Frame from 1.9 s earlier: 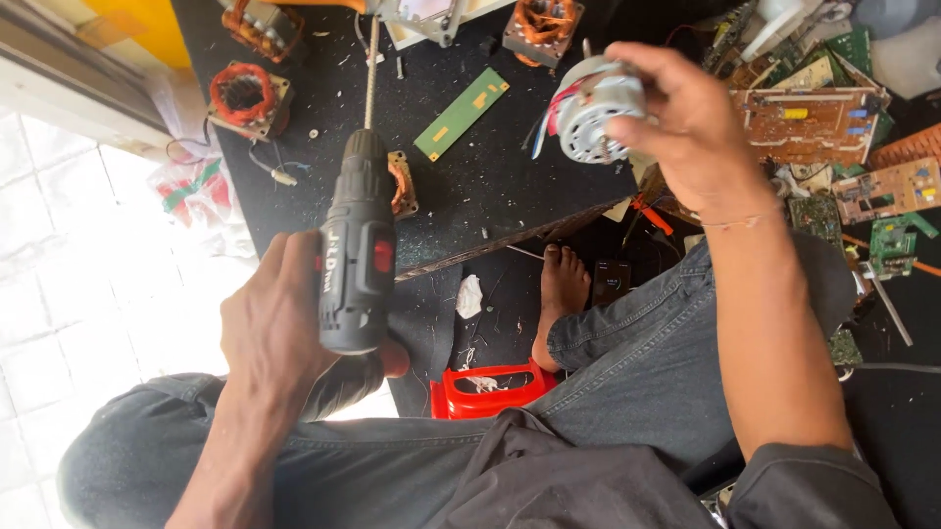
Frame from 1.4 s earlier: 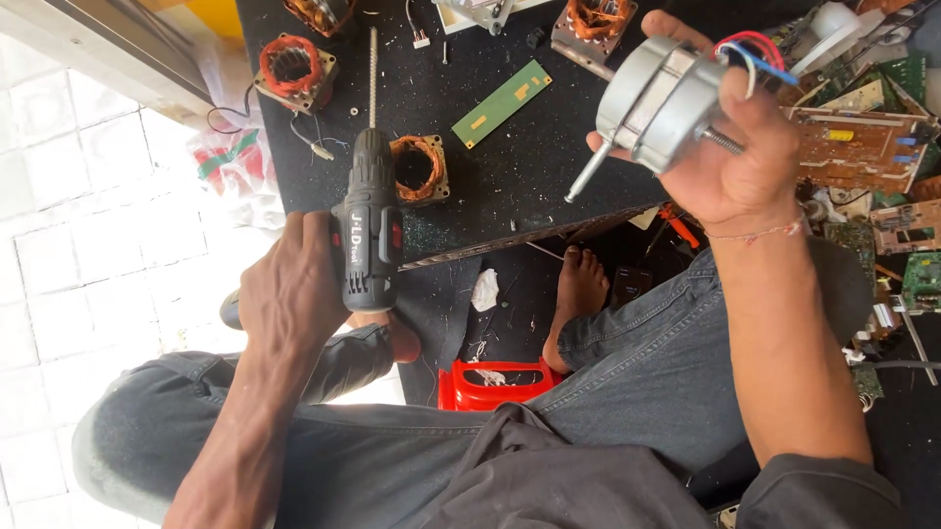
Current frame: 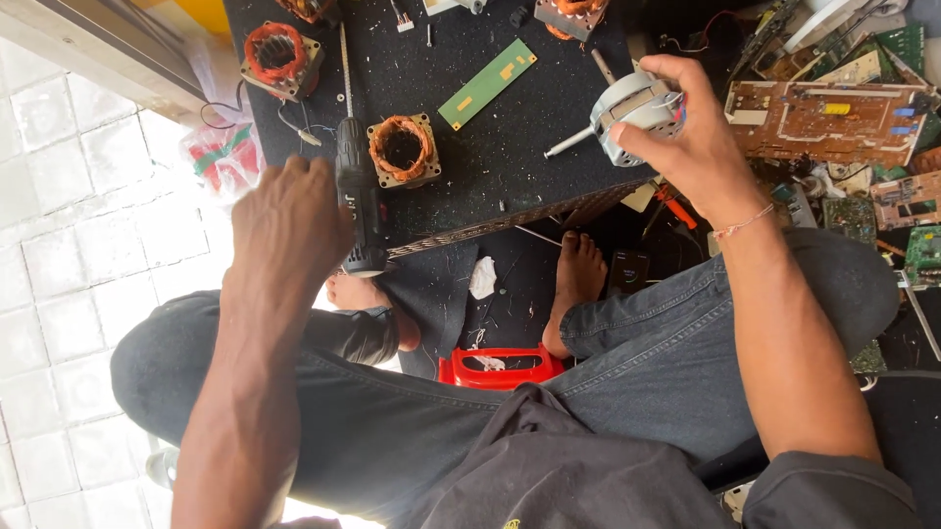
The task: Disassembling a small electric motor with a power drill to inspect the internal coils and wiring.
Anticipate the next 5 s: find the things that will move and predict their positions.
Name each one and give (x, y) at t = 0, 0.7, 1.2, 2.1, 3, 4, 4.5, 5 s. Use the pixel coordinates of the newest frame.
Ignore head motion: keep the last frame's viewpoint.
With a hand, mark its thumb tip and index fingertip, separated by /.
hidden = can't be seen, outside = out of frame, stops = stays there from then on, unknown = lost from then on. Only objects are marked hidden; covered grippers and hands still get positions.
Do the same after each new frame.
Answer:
silver electric motor: (637, 119) (640, 112) (701, 67) (600, 120) (584, 133) (589, 135) (574, 134) (579, 132)
left hand: (329, 201)/(318, 194) (432, 49)/(400, 34) (408, 35)/(405, 36) (590, 146)/(570, 150) (582, 170)/(555, 159) (599, 135)/(579, 118) (530, 88)/(510, 79) (335, 90)/(315, 110)
right hand: (618, 135)/(641, 67) (614, 147)/(629, 72) (700, 73)/(718, 16) (598, 158)/(610, 79) (580, 187)/(592, 98) (562, 173)/(599, 103) (573, 168)/(596, 106) (577, 174)/(595, 107)

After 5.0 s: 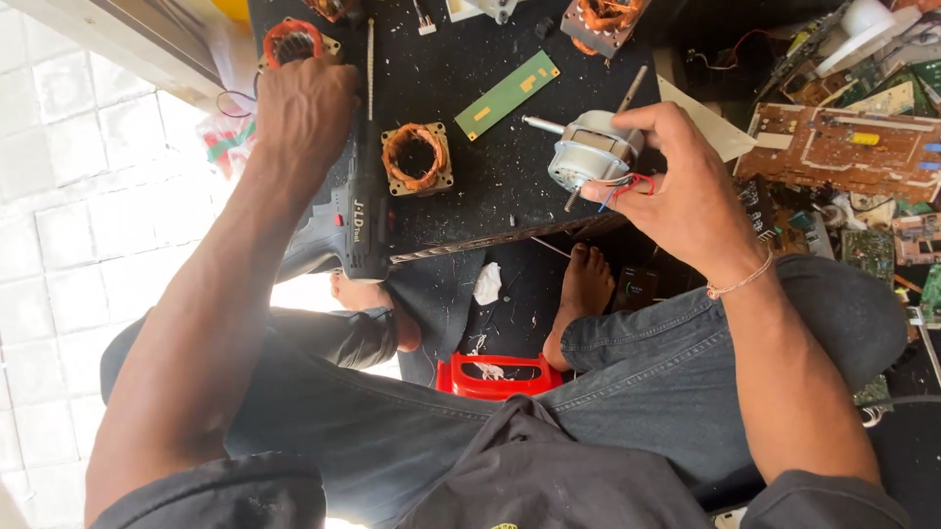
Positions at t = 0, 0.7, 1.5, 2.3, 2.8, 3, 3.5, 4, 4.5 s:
silver electric motor: (595, 154) (610, 159) stops
left hand: (350, 89)/(328, 109) (598, 188)/(599, 180) (645, 167)/(642, 168) (637, 192)/(626, 179) (638, 180)/(616, 176) (639, 180)/(618, 176) (638, 182)/(617, 178) (638, 185)/(618, 179) (629, 181)/(613, 179)
right hand: (590, 197)/(613, 129) (610, 194)/(616, 128) (642, 181)/(651, 166) (648, 163)/(660, 152) (647, 160)/(649, 151) (646, 161)/(648, 152) (644, 166)/(643, 163) (619, 212)/(648, 166) (620, 197)/(643, 166)

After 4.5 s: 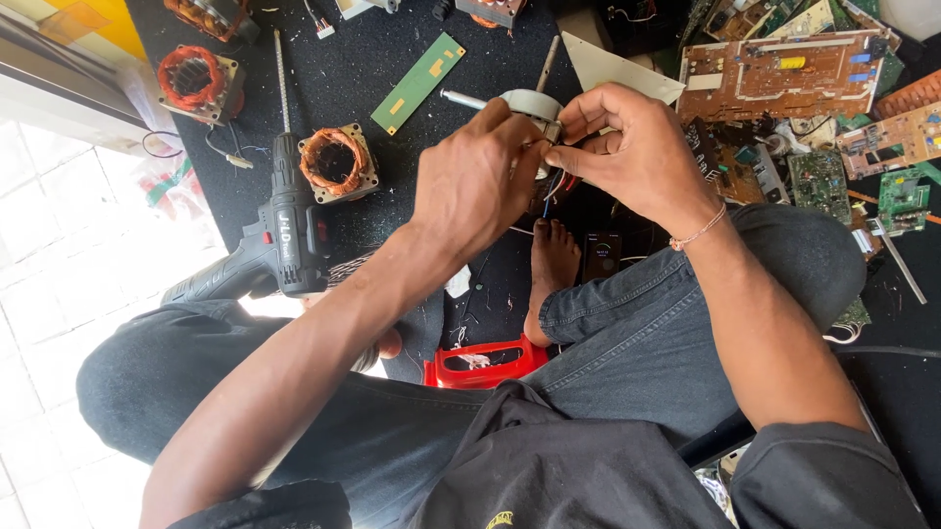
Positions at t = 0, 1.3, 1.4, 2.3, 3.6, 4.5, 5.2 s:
black cordless drill: (288, 232) (293, 239) (293, 239) (358, 305) (455, 361) (469, 367) (464, 367)
left hand: (545, 143)/(531, 144) (276, 293)/(272, 194) (272, 275)/(271, 208) (305, 299)/(321, 326) (469, 378)/(452, 313) (484, 375)/(469, 301) (468, 378)/(465, 309)
right hand: (544, 160)/(559, 125) (549, 149)/(556, 117) (549, 144)/(556, 112) (553, 138)/(558, 109) stops

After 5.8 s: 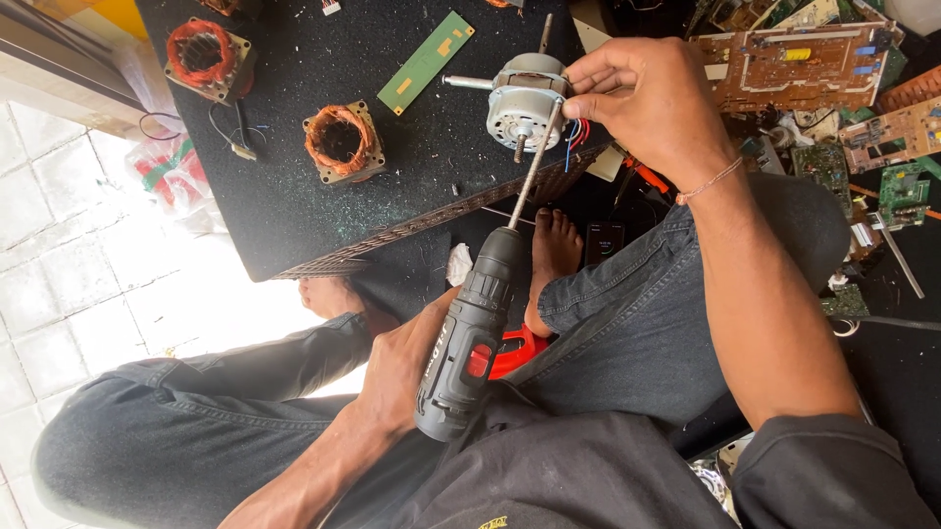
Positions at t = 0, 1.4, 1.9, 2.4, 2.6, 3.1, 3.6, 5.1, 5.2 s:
black cordless drill: (468, 342) (457, 343) (456, 339) (454, 339) (448, 331) (434, 322) (453, 321) (418, 315) (422, 315)
silver electric motor: (528, 103) (524, 103) (524, 102) (524, 101) (515, 92) (519, 97) (516, 97) (503, 95) (503, 93)
left hand: (474, 360)/(465, 287) (455, 356)/(452, 291) (457, 352)/(451, 285) (454, 349)/(454, 285) (452, 345)/(445, 277) (447, 344)/(441, 272) (466, 358)/(458, 281) (456, 359)/(447, 337) (459, 362)/(449, 337)
right hand: (562, 109)/(563, 82) (560, 105)/(558, 78) (560, 102)/(559, 78) (556, 103)/(558, 75) (551, 103)/(550, 71) (531, 162)/(518, 51) (509, 150)/(504, 42) (486, 139)/(496, 49) (488, 137)/(496, 47)

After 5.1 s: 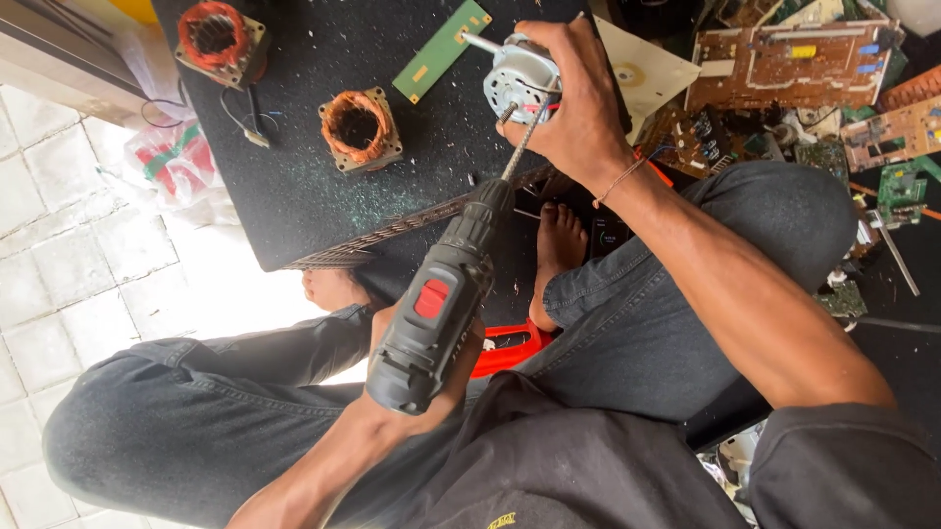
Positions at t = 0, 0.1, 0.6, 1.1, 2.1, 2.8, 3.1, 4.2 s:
black cordless drill: (437, 301) (440, 301) (442, 303) (435, 293) (443, 292) (275, 227) (301, 217) (200, 98)
silver electric motor: (523, 81) (524, 79) (523, 79) (521, 75) (521, 73) (518, 84) (517, 53) outside
left hand: (474, 346)/(466, 324) (477, 348)/(469, 324) (477, 351)/(468, 324) (470, 336)/(460, 307) (477, 336)/(468, 302) (345, 299)/(254, 183) (273, 241)/(277, 170) (338, 94)/outside
right hand: (504, 126)/(521, 34) (506, 124)/(520, 31) (505, 122)/(519, 32) (506, 119)/(514, 30) (507, 122)/(509, 30) (518, 132)/(502, 31) (494, 104)/(501, 3) outside

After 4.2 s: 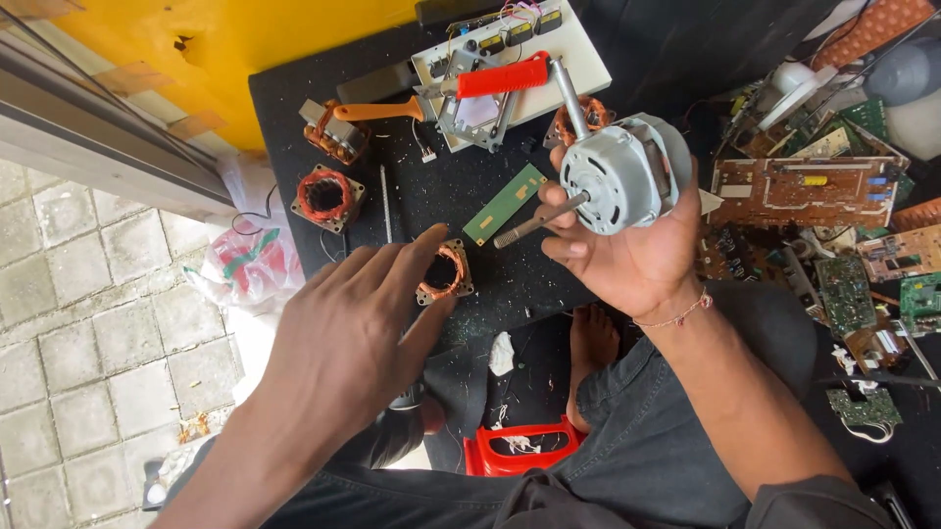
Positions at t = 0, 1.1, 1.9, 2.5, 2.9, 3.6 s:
silver electric motor: (625, 175) (561, 239) (536, 175) (289, 48) (345, 27) hidden
left hand: (453, 297)/(440, 227) (479, 310)/(483, 296) (473, 239)/(473, 283) (229, 96)/(235, 70) (271, 10)/outside unknown
right hand: (670, 148)/(559, 159) (606, 193)/(538, 216) (606, 138)/(503, 202) (530, 207)/(515, 182) (565, 231)/(558, 209) (537, 279)/(536, 247)

